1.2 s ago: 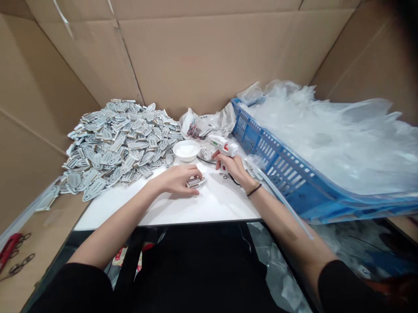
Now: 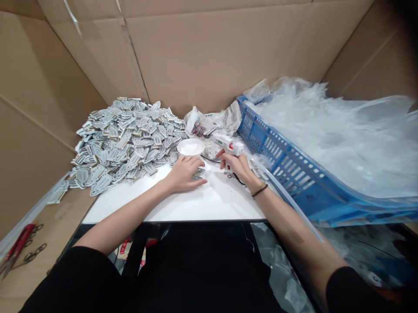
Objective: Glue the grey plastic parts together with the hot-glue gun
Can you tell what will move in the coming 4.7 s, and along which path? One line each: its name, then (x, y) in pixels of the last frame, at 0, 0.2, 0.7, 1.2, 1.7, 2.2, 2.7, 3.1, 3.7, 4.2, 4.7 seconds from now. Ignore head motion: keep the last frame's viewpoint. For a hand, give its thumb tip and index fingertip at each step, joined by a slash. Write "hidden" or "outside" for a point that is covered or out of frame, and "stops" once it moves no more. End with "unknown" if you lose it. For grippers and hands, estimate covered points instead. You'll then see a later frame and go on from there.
left hand: (207, 180)/(204, 168) (198, 150)/(198, 149) (197, 148)/(197, 149) (195, 144)/(197, 141) (193, 166)/(189, 166) (193, 167)/(190, 169) (198, 173)/(196, 171) (194, 174)/(194, 170) (197, 171)/(192, 169) (197, 169)/(191, 171) (194, 172)/(193, 168)

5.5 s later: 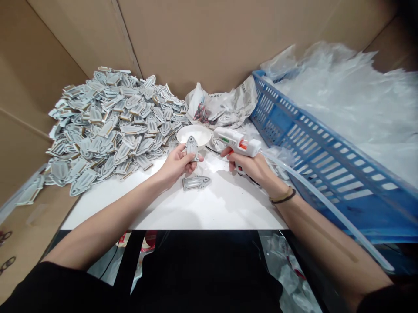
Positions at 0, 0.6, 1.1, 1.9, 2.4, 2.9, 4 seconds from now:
white hot-glue gun: (237, 142) (238, 142) (234, 149) (228, 159) stops
right hand: (230, 158)/(223, 157) (228, 158)/(222, 158) (225, 164)/(220, 163) (218, 167)/(224, 174) (221, 166)/(233, 173) (220, 165)/(230, 172) (219, 166)/(224, 172)

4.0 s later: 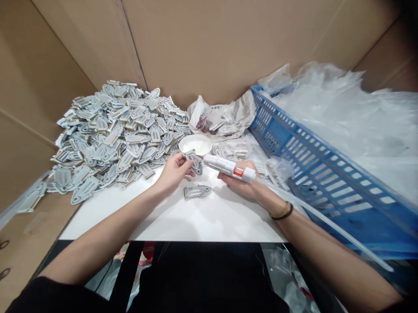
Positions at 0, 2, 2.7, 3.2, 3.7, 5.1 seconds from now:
white hot-glue gun: (231, 169) (236, 161) (237, 157) stops
left hand: (198, 162)/(195, 160) (186, 158)/(184, 161) (147, 124)/(151, 126) (194, 150)/(200, 150) (199, 149)/(198, 152) (198, 189)/(190, 187)
right hand: (221, 176)/(225, 182) (226, 168)/(233, 176) (228, 165)/(240, 175) (228, 162)/(239, 172) (229, 161)/(238, 171) (229, 162)/(236, 171)

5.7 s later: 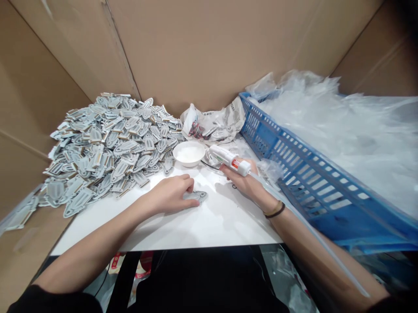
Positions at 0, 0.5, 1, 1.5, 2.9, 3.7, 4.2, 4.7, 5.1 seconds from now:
white hot-glue gun: (230, 160) (230, 160) (230, 160) (230, 160) (222, 174) (223, 173) (228, 169) (233, 164) (224, 172)
grey arch-shaped plastic part: (195, 197) (194, 191) (193, 191) (193, 191) (188, 167) (190, 169) (191, 167) (189, 169) (190, 171)
left hand: (198, 203)/(190, 193) (193, 195)/(192, 189) (192, 188)/(192, 189) (195, 187)/(191, 188) (197, 170)/(192, 168) (199, 172)/(196, 168) (198, 172)/(193, 166) (195, 169)/(188, 173) (195, 168)/(190, 171)
right hand: (222, 167)/(229, 175) (222, 166)/(229, 175) (222, 166)/(229, 175) (222, 166)/(229, 175) (216, 180)/(226, 186) (218, 181)/(229, 185) (218, 177)/(225, 183) (219, 173)/(220, 178) (215, 180)/(223, 186)

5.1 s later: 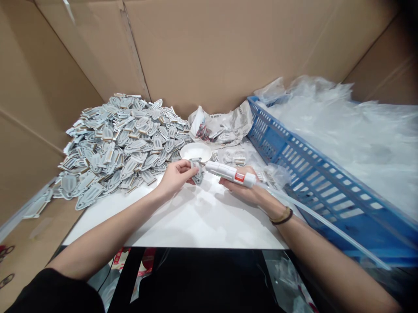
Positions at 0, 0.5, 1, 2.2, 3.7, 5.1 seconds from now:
white hot-glue gun: (231, 174) (233, 175) (234, 172) (242, 162) (257, 153) hidden
grey arch-shaped plastic part: hidden hidden hidden hidden (217, 164) (221, 202)
grey arch-shaped plastic part: hidden hidden hidden hidden (216, 168) (221, 205)
small clear plastic bag: hidden hidden hidden hidden (218, 160) (408, 129)
left hand: (203, 169)/(197, 172) (204, 170)/(198, 173) (200, 168)/(195, 173) (169, 125)/(174, 125) (217, 152)/(217, 156) outside
right hand: (221, 181)/(230, 188) (225, 183)/(237, 188) (224, 180)/(233, 186) (228, 169)/(229, 175) (242, 157)/(239, 163) unknown

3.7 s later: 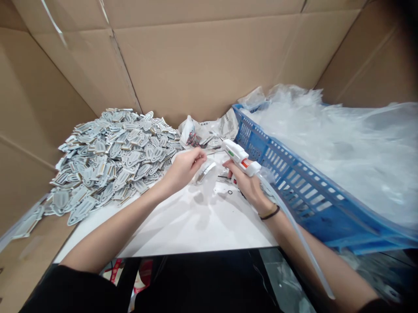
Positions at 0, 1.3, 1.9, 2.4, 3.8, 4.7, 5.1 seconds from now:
white hot-glue gun: (240, 157) hidden (235, 157) (232, 160) stops
grey arch-shaped plastic part: (205, 170) (210, 206) (210, 206) (207, 205) (197, 194) (190, 190) (190, 190)
grey arch-shaped plastic part: (204, 174) (210, 209) (210, 209) (207, 209) (198, 205) (192, 202) (192, 202)
small clear plastic bag: (204, 167) (341, 134) hidden hidden hidden hidden hidden
left hand: (203, 160)/(204, 163) (371, 99)/(363, 120) (255, 110)/(252, 117) (208, 213)/(206, 200) (191, 197)/(204, 192) (189, 162)/(189, 164) (191, 182)/(188, 182)

